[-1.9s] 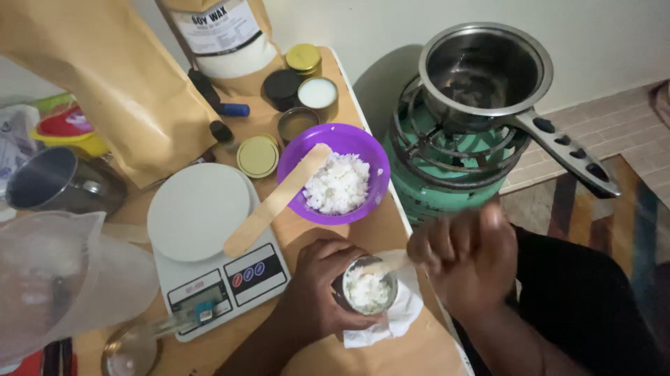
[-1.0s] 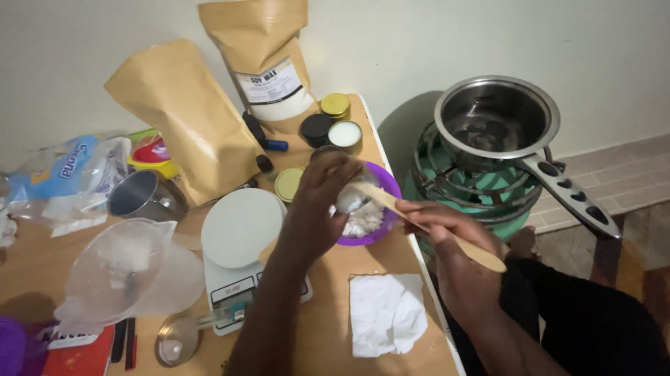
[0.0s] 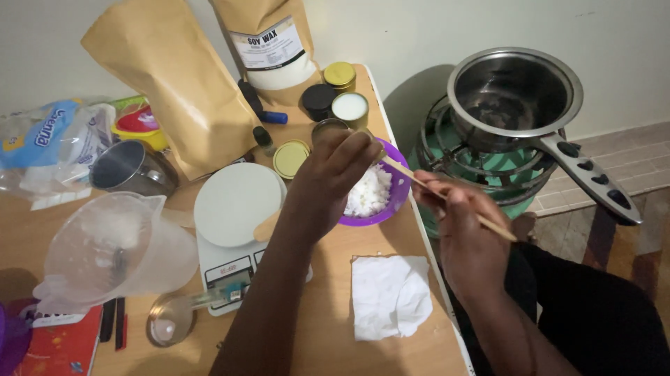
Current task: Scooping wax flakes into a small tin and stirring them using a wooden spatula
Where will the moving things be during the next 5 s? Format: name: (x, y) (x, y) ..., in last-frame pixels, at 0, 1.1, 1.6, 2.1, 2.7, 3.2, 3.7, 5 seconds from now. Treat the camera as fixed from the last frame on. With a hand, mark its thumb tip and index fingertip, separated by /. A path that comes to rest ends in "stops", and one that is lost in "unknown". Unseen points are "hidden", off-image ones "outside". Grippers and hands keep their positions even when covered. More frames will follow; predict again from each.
small metal tin with wax residue: (363, 146) (366, 148) (365, 148) (350, 148) (346, 150) (391, 271) (380, 271) (380, 271)
wooden spatula: (448, 198) (449, 196) (458, 195) (466, 186) (468, 186) (470, 186) (455, 188) (433, 200)
wooden spatula: (267, 227) (267, 227) (267, 227) (267, 227) (267, 227) (267, 227) (324, 187) (350, 200)
left hand: (355, 168)/(377, 144) (362, 168)/(378, 150) (354, 165)/(376, 149) (348, 162)/(353, 136) (358, 169)/(342, 130) (413, 308)/(391, 252) (322, 223)/(291, 199) (330, 233)/(327, 234)
right hand: (456, 193)/(435, 192) (457, 185)/(436, 186) (465, 189)/(444, 188) (504, 177)/(474, 185) (509, 192)/(468, 186) (514, 180)/(476, 173) (510, 183)/(452, 175) (463, 205)/(433, 189)

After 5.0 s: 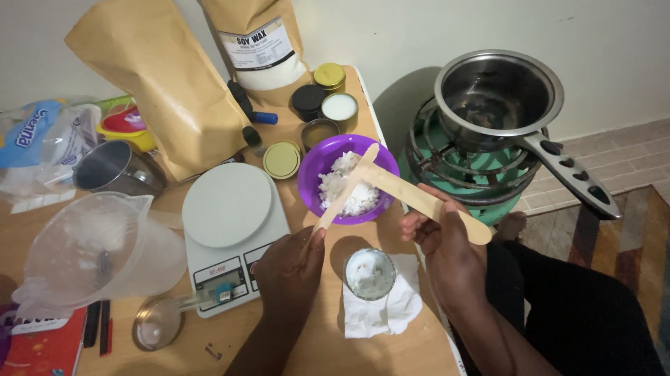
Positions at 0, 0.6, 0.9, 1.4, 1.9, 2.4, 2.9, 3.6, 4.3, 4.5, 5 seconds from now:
wooden spatula: (422, 201) (419, 203) (418, 203) (442, 192) (418, 204) (416, 205) (415, 212) (423, 205) stops
wooden spatula: (340, 201) (332, 196) (334, 195) (323, 187) (338, 196) (355, 203) (338, 192) (322, 187) (321, 189) (325, 188) (329, 191)
left hand: (321, 234)/(318, 235) (315, 231)/(313, 237) (319, 235)/(313, 228) (306, 229)/(302, 220) (319, 238)/(316, 232) (331, 242)/(327, 236) (319, 239)/(319, 232) (305, 231)/(302, 227) (300, 226)/(306, 229) stops
right hand: (451, 204)/(422, 190) (449, 208)/(422, 194) (451, 209)/(422, 194) (474, 206)/(451, 180) (428, 219)/(418, 193) (421, 220)/(414, 193) (425, 227)/(414, 201) (438, 223)/(427, 195) (457, 198)/(424, 203) (462, 203)/(420, 206) (469, 197)/(421, 202)

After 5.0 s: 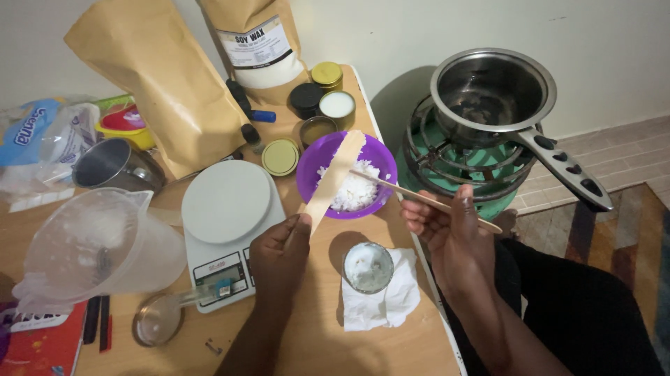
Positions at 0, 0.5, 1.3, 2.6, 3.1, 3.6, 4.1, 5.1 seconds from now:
wooden spatula: (424, 200) (423, 180) (421, 183) (450, 196) (467, 211) (431, 253) (459, 270) (446, 277)
wooden spatula: (330, 186) (331, 188) (351, 200) (315, 187) (325, 171) stops
left hand: (304, 222)/(308, 223) (304, 221)/(305, 217) (328, 236)/(323, 233) (298, 226)/(263, 192) (319, 233)/(303, 215) (374, 310)/(365, 231) (387, 294)/(371, 237) (384, 304)/(375, 249)
right hand: (469, 190)/(421, 197) (477, 165)/(424, 172) (432, 190)/(419, 178) (469, 200)/(452, 190) (501, 195)/(490, 193) (441, 244)/(431, 233) (474, 267)/(474, 262) (470, 258)/(416, 281)

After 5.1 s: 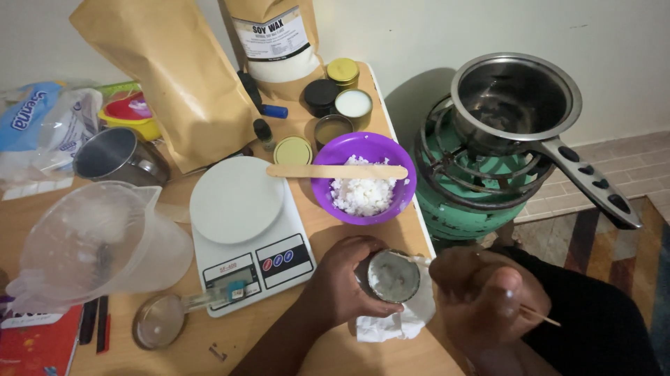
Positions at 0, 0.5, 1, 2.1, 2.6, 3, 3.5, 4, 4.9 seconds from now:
wooden spatula: (476, 289) (455, 254) (495, 279) (454, 268) (477, 306) (450, 312) (456, 276) (465, 246) (495, 290)
right hand: (509, 272)/(438, 291) (478, 224)/(475, 267) (530, 261)/(519, 304) (463, 248)/(452, 282) (504, 286)/(446, 316) (442, 298)/(435, 324) (471, 247)/(444, 284) (485, 208)/(482, 245) (528, 274)/(506, 314)

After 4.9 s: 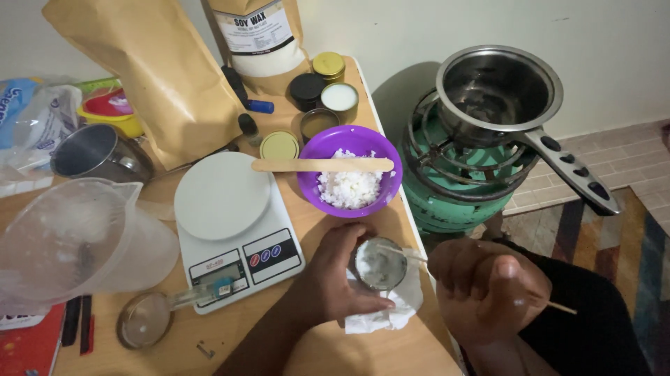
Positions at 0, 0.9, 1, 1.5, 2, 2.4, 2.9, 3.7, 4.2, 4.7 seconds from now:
wooden spatula: (473, 279) (442, 269) (446, 260) (427, 218) (478, 259) (471, 287) (461, 293) (466, 298) (455, 285) (454, 269)
left hand: (389, 311)/(374, 236) (381, 306)/(381, 252) (378, 305)/(377, 246) (378, 307)/(377, 245) (387, 322)/(374, 243) (383, 305)/(378, 247) (380, 305)/(385, 254) (382, 304)/(379, 248) (384, 307)/(385, 259) (376, 303)/(386, 249)
right hand: (504, 263)/(484, 303) (455, 252)/(449, 290) (459, 239)/(445, 273) (439, 175)/(438, 195) (489, 243)/(490, 280) (494, 283)/(474, 313) (476, 287)/(465, 321) (474, 297)/(467, 331) (464, 280)/(456, 303) (457, 272)/(478, 286)

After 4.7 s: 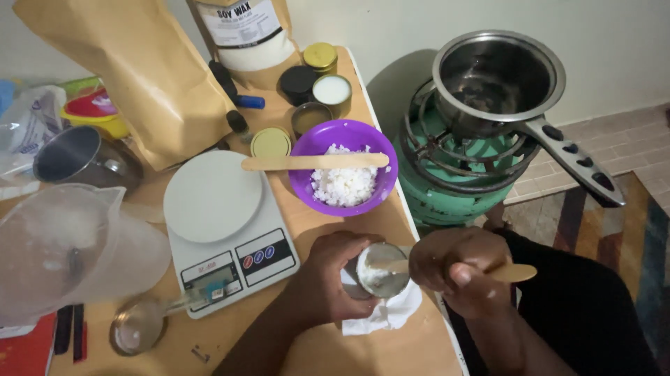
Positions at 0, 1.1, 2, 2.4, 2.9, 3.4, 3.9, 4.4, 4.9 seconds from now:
wooden spatula: (452, 269) (466, 257) (456, 284) (451, 262) (431, 230) (489, 285) (453, 313) (452, 303) (445, 267)
left hand: (373, 303)/(382, 247) (383, 309)/(376, 255) (377, 316)/(381, 253) (376, 312)/(384, 254) (373, 313)/(380, 249) (381, 317)/(379, 239) stops
right hand: (456, 273)/(478, 286) (479, 250)/(478, 280) (456, 285)/(467, 306) (445, 249)/(440, 277) (445, 209)/(462, 238) (501, 277)/(494, 312) (468, 321)/(459, 343) (437, 294)/(431, 324) (443, 250)/(457, 285)

